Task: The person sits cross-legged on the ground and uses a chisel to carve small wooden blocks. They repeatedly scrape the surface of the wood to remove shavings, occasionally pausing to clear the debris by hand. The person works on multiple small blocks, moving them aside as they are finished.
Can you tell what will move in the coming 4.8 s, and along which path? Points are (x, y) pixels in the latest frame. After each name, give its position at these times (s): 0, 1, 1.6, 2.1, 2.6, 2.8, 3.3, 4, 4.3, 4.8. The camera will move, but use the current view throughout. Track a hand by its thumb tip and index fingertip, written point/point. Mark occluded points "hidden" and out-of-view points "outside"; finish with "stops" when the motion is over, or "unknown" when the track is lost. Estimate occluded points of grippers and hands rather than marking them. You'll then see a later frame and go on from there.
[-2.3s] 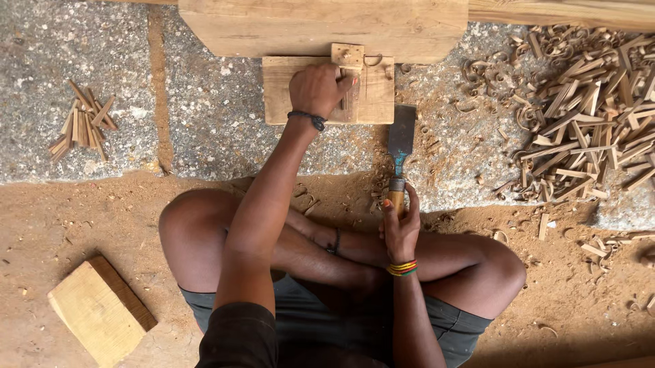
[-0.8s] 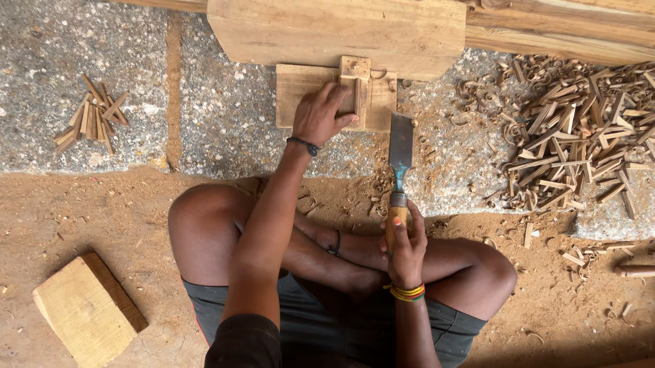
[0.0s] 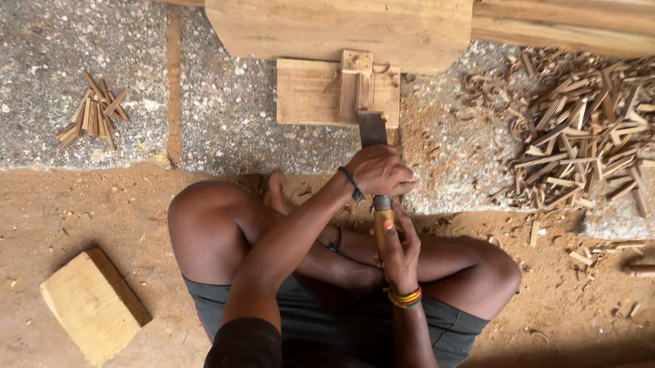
wide chisel with wooden handle: (380, 181) (369, 172) (366, 149) (361, 144) (401, 167) (394, 170) (395, 171) (384, 170) (376, 173) (376, 165)
left hand: (416, 186)/(392, 185) (403, 176)/(380, 176) (401, 155)/(376, 152) (395, 152)/(386, 143) (358, 115)/(352, 86) (359, 116)/(356, 89) (359, 115)/(354, 89) (421, 185)/(420, 160) (421, 177)/(405, 175) (411, 167)/(404, 164)
right hand: (388, 224)/(394, 203) (372, 209)/(377, 194) (368, 187)/(373, 173) (368, 178)/(371, 164) (408, 202)/(405, 189) (401, 206)/(401, 190) (402, 208)/(403, 191) (394, 209)/(395, 191) (386, 210)/(388, 193) (381, 202)/(384, 187)

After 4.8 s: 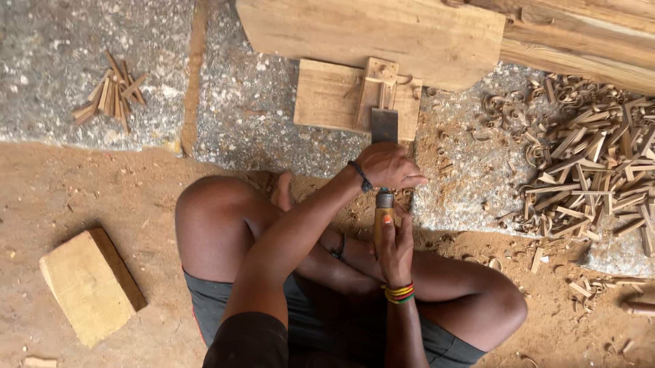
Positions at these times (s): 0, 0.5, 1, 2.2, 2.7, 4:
wide chisel with wooden handle: (385, 178) (381, 166) (381, 150) (410, 185) (391, 190) (378, 164)
left hand: (420, 184)/(412, 180) (420, 174)/(395, 172) (422, 158)/(404, 151) (372, 122)/(365, 96) (429, 202)/(417, 185) (414, 171)/(392, 165)
right hand: (388, 217)/(392, 201) (383, 206)/(386, 190) (386, 186)/(389, 172) (410, 221)/(412, 209) (394, 230)/(400, 213) (376, 200)/(381, 189)

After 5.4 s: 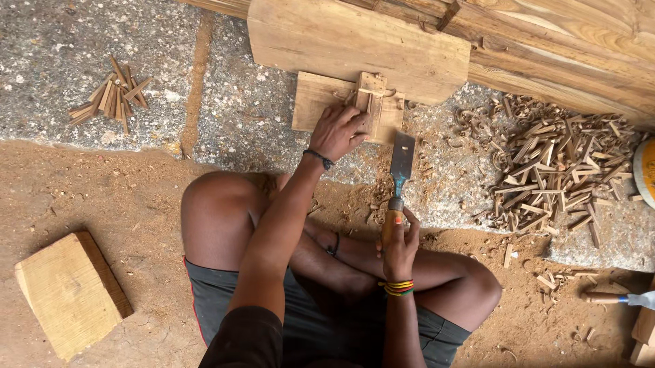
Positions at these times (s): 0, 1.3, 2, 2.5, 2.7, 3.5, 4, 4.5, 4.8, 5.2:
wide chisel with wooden handle: (398, 188) (385, 186) (377, 181) (375, 167) (381, 166) (395, 192) (388, 186) (384, 188) (378, 179) (377, 174)
left hand: (366, 137)/(366, 115) (419, 195)/(394, 187) (412, 182)/(395, 183) (405, 170)/(382, 168) (411, 167)/(393, 164) (429, 199)/(412, 191) (423, 189)/(406, 186) (418, 184)/(399, 182) (412, 185)/(397, 180) (410, 180)/(392, 174)
right hand: (399, 220)/(401, 210) (392, 220)/(395, 206) (383, 214)/(384, 201) (379, 198)/(380, 188) (383, 192)/(387, 182) (403, 224)/(403, 213) (398, 218)/(400, 207) (388, 219)/(389, 217) (380, 212)/(385, 201) (377, 205)/(382, 195)

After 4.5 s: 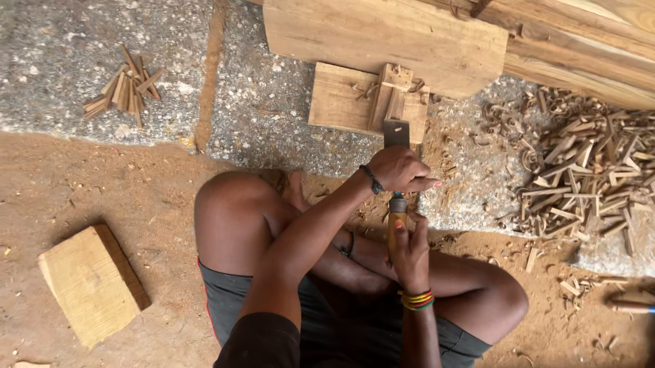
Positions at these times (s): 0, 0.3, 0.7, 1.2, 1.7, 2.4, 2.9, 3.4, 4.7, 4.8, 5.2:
wide chisel with wooden handle: (397, 187) (391, 178) (390, 171) (391, 151) (438, 173) (416, 183) (406, 181) (400, 179) (393, 157) stops
left hand: (435, 183)/(414, 180) (428, 185)/(412, 178) (426, 178)/(407, 171) (427, 161)/(407, 153) (399, 131)/(398, 115) (385, 120)/(377, 104) (446, 184)/(445, 160) (440, 185)/(419, 182) (431, 168)/(402, 157) (431, 166)/(403, 155) (433, 167)/(419, 152)
right hand: (401, 221)/(402, 219) (392, 213)/(398, 201) (390, 205)/(395, 195) (392, 187)/(398, 178) (435, 210)/(438, 199) (418, 217)/(421, 204) (413, 218)/(415, 204) (409, 215)/(411, 202) (392, 190)/(397, 180) (396, 189)/(398, 179) (400, 187)/(402, 175)

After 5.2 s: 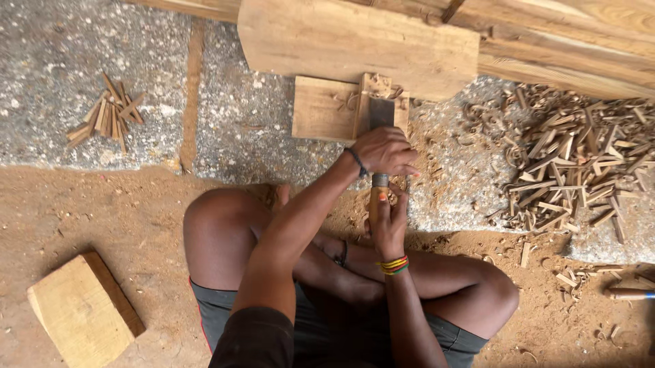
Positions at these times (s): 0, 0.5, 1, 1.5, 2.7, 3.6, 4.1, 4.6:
wide chisel with wooden handle: (381, 164) (416, 202) (406, 201) (393, 196) (382, 186) (381, 166) (388, 165) (396, 170)
left hand: (418, 175)/(403, 161) (377, 143)/(373, 120) (374, 136)/(365, 119) (430, 201)/(424, 181) (415, 185)/(394, 183) (414, 172)/(394, 166) (390, 146)/(381, 120) (384, 141)/(373, 115)
right hand: (386, 196)/(387, 185) (417, 233)/(416, 224) (408, 234)/(410, 223) (402, 233)/(402, 220) (383, 221)/(387, 214) (377, 201)/(382, 194) (398, 197)/(389, 196) (410, 204)/(399, 201)

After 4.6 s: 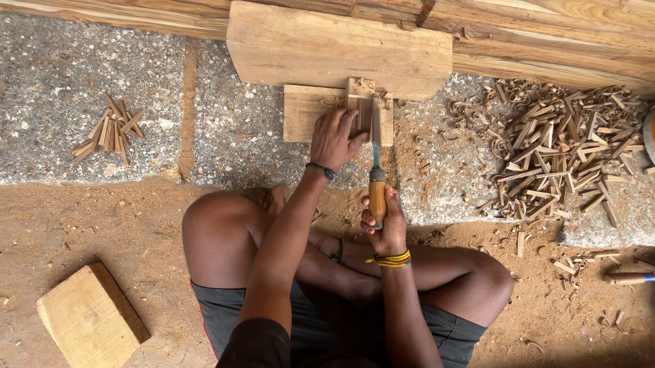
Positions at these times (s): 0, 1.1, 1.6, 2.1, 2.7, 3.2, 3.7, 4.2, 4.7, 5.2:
wide chisel with wooden handle: (377, 159) (397, 190) (386, 191) (395, 189) (403, 187) (415, 182) (410, 185) (395, 184) stops
small wooden stick: (364, 114) (160, 118) (66, 126) hidden hidden hidden hidden hidden hidden hidden
small wooden stick: hidden hidden hidden hidden hidden hidden (512, 152) (371, 121) (355, 115) (355, 117)
left hand: (365, 135)/(352, 110) (177, 118)/(167, 118) (84, 122)/(45, 119) (339, 135)/(336, 125) (527, 137)/(538, 138) (513, 133)/(515, 136) (504, 157)/(501, 148) (372, 129)/(361, 119) (367, 122)/(342, 117) (351, 147)/(347, 120)
right hand: (392, 190)/(382, 188) (394, 210)/(398, 209) (380, 208)/(393, 208) (386, 214)/(396, 213) (396, 218)/(411, 207) (406, 217)/(418, 211) (403, 220)/(415, 209) (385, 210)/(395, 207) (380, 208)/(390, 205) (392, 211)/(405, 198)

